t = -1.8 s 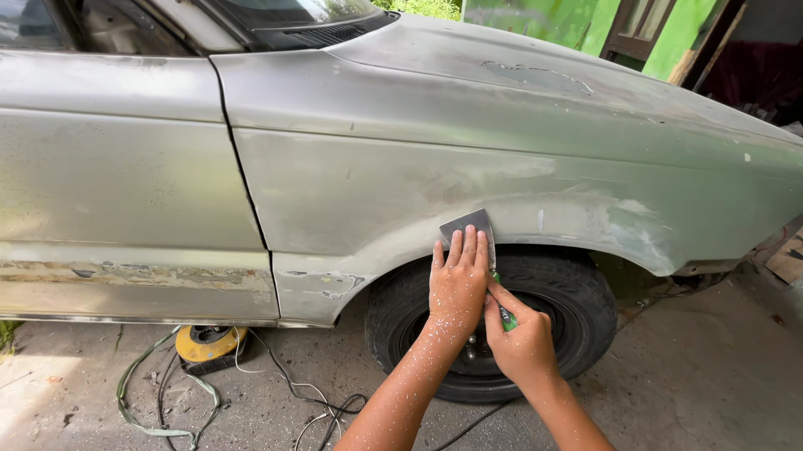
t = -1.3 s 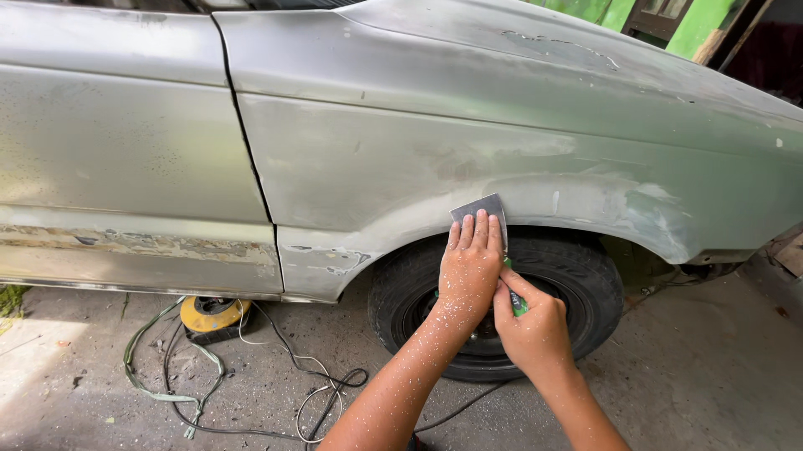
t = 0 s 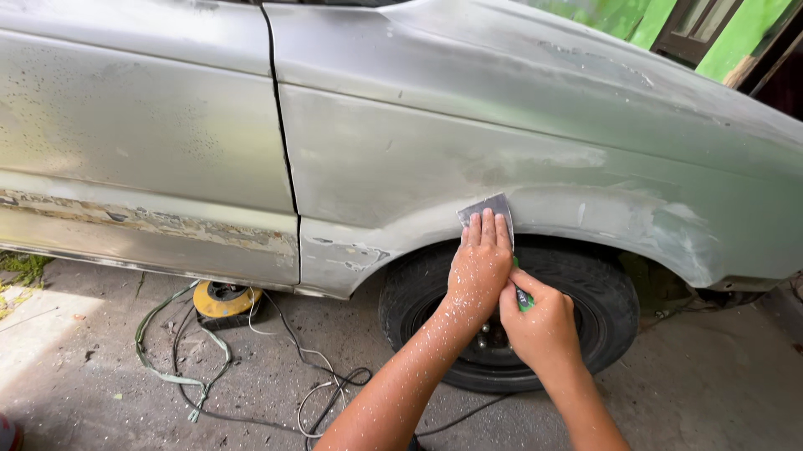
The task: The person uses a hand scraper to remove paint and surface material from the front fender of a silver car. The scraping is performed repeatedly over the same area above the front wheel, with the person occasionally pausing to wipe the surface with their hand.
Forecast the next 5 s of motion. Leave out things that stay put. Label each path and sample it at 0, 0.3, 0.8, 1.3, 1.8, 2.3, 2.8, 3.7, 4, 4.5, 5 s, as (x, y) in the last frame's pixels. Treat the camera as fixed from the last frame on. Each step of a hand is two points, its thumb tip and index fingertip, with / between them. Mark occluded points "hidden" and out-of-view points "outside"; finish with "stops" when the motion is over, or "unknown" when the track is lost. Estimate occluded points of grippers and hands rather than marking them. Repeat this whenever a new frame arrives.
green-handled metal scraper: (504, 251) (510, 261) (516, 274) (514, 267) (523, 267) (520, 259) (510, 256) (496, 251) stops
left hand: (496, 250)/(499, 217) (501, 257)/(500, 225) (509, 269)/(508, 238) (505, 264)/(507, 232) (511, 266)/(511, 232) (497, 263)/(504, 227) (488, 256)/(493, 221) (475, 254)/(486, 217) (467, 256)/(485, 220) (464, 245)/(483, 209) (464, 248)/(485, 208)
right hand: (512, 287)/(501, 273) (521, 294)/(505, 283) (527, 311)/(515, 299) (524, 303)/(514, 286) (531, 302)/(521, 288) (538, 295)/(520, 279) (523, 288)/(511, 277) (508, 285)/(492, 283) (502, 287)/(488, 285) (504, 282)/(488, 266) (507, 281)/(491, 271)

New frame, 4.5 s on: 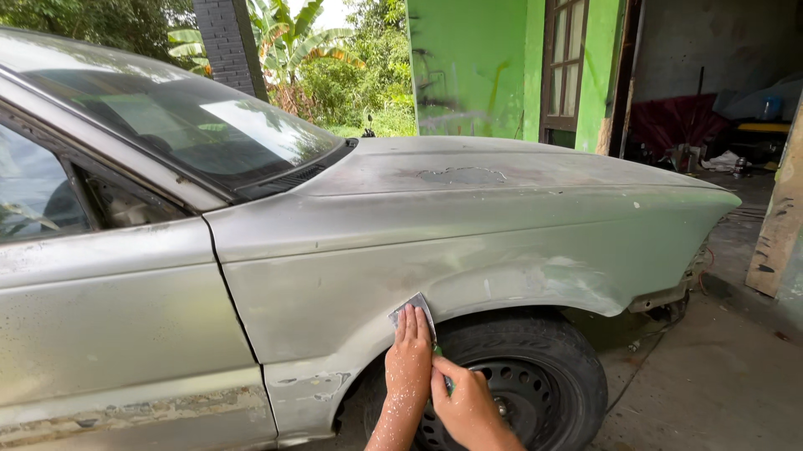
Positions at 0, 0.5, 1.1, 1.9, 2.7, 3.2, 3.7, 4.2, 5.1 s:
green-handled metal scraper: (430, 342) (434, 341) (435, 343) (431, 337) (430, 337) (433, 338) (424, 338) (426, 352) (413, 346)
left hand: (414, 346)/(417, 309) (414, 349)/(419, 308) (414, 345)/(417, 306) (421, 338)/(421, 304) (419, 334)/(422, 303) (422, 338)/(423, 305) (364, 338)/(370, 304) (318, 328)/(318, 308) (302, 315)/(301, 300)

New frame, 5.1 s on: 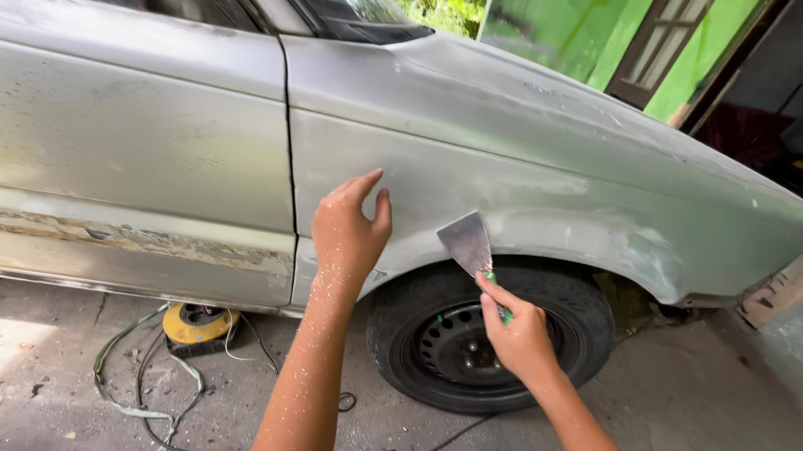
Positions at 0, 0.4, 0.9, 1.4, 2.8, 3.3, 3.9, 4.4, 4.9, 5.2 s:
green-handled metal scraper: (482, 266) (487, 281) (504, 280) (522, 289) (524, 281) (514, 279) (497, 283) (508, 286) stops
left hand: (382, 192)/(382, 175) (395, 205)/(395, 189) (392, 210)/(391, 195) (395, 207)/(396, 194) (419, 257)/(427, 196) stops
right hand: (487, 299)/(477, 278) (494, 315)/(482, 293) (518, 314)/(501, 290) (537, 321)/(537, 269) (540, 307)/(535, 294) (527, 304)/(523, 294) (507, 312)/(506, 302) (519, 312)/(515, 302) (522, 315)/(519, 305) (517, 314)/(511, 296)

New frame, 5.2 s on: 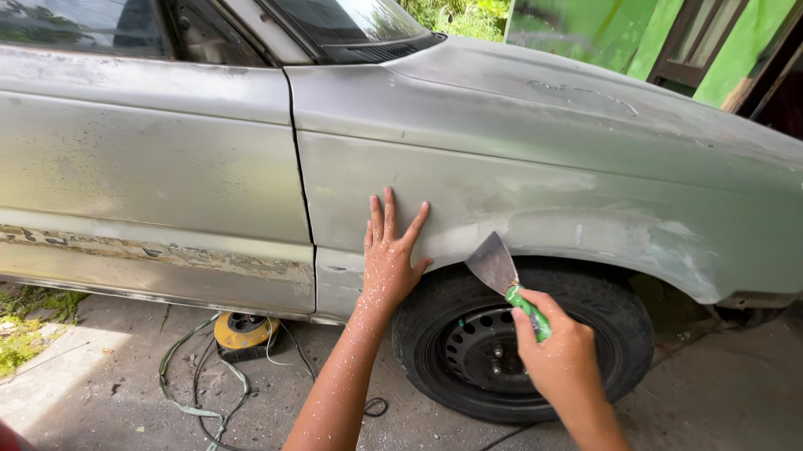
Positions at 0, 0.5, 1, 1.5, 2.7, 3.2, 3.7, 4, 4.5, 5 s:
green-handled metal scraper: (509, 286) (508, 284) (493, 286) (500, 297) (499, 298) (495, 293) (497, 299) (508, 299) (499, 296) (481, 288)
left hand: (428, 262)/(425, 205) (425, 263)/(423, 205) (433, 245)/(427, 215) (483, 295)/(487, 264) (489, 288)/(482, 259) (480, 280)/(476, 253) (481, 290)/(473, 260) (485, 309)/(483, 261) (481, 270)/(491, 285) (465, 262)/(472, 281)
right hand: (518, 314)/(514, 296) (517, 314)/(514, 297) (500, 316)/(502, 304) (507, 329)/(507, 314) (502, 325)/(503, 311) (498, 318)/(500, 307) (500, 326)/(500, 319) (516, 327)/(523, 302) (504, 325)/(509, 298) (485, 317)/(488, 295)

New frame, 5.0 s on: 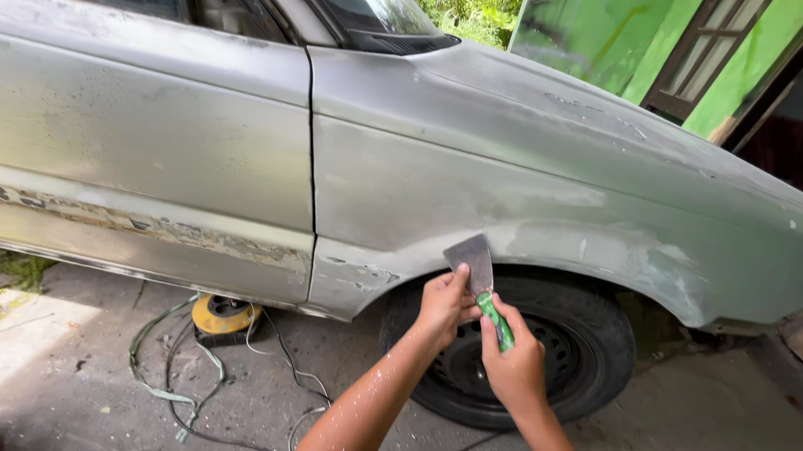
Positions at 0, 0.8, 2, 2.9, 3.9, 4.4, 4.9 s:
green-handled metal scraper: (482, 292) (501, 297) (489, 287) (498, 291) (498, 291) (507, 294) (506, 299)
left hand: (467, 264)/(472, 284) (481, 274)/(490, 291) (469, 263)/(476, 282) (482, 257)/(486, 285) (484, 263)/(488, 283) (491, 267)/(493, 285) (491, 272)/(493, 295)
right hand: (486, 321)/(490, 300) (513, 328)/(512, 302) (498, 314)/(497, 299) (501, 319)/(506, 303) (500, 320)/(503, 305) (514, 322)/(512, 307) (510, 327)/(504, 313)

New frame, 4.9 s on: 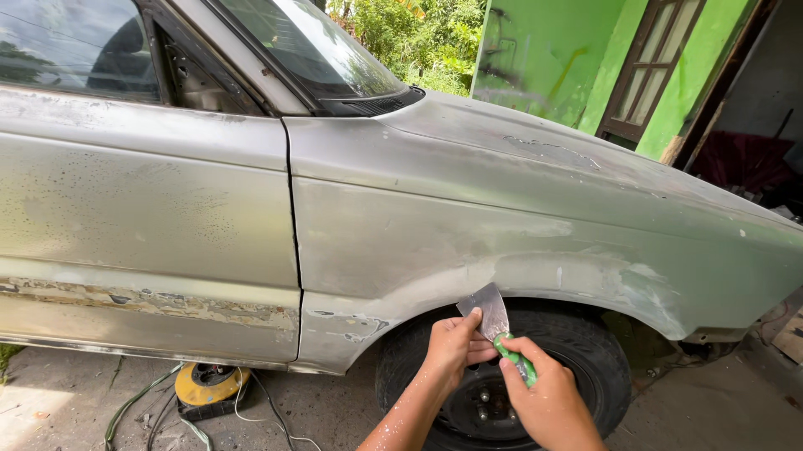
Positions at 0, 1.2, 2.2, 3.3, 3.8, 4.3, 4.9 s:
green-handled metal scraper: (499, 335) (523, 311) (536, 303) (524, 307) (521, 306) (518, 306) (523, 323)
left hand: (482, 309)/(487, 332) (389, 269)/(392, 294) (373, 256)/(372, 254) (387, 254)/(386, 252) (387, 255)/(387, 253) (475, 321)/(484, 275) (528, 326)/(521, 315)
right hand: (507, 363)/(499, 349) (543, 325)/(552, 332) (558, 319)/(562, 309) (544, 323)/(552, 314) (540, 319)/(548, 312) (539, 324)/(546, 313) (537, 335)/(543, 336)

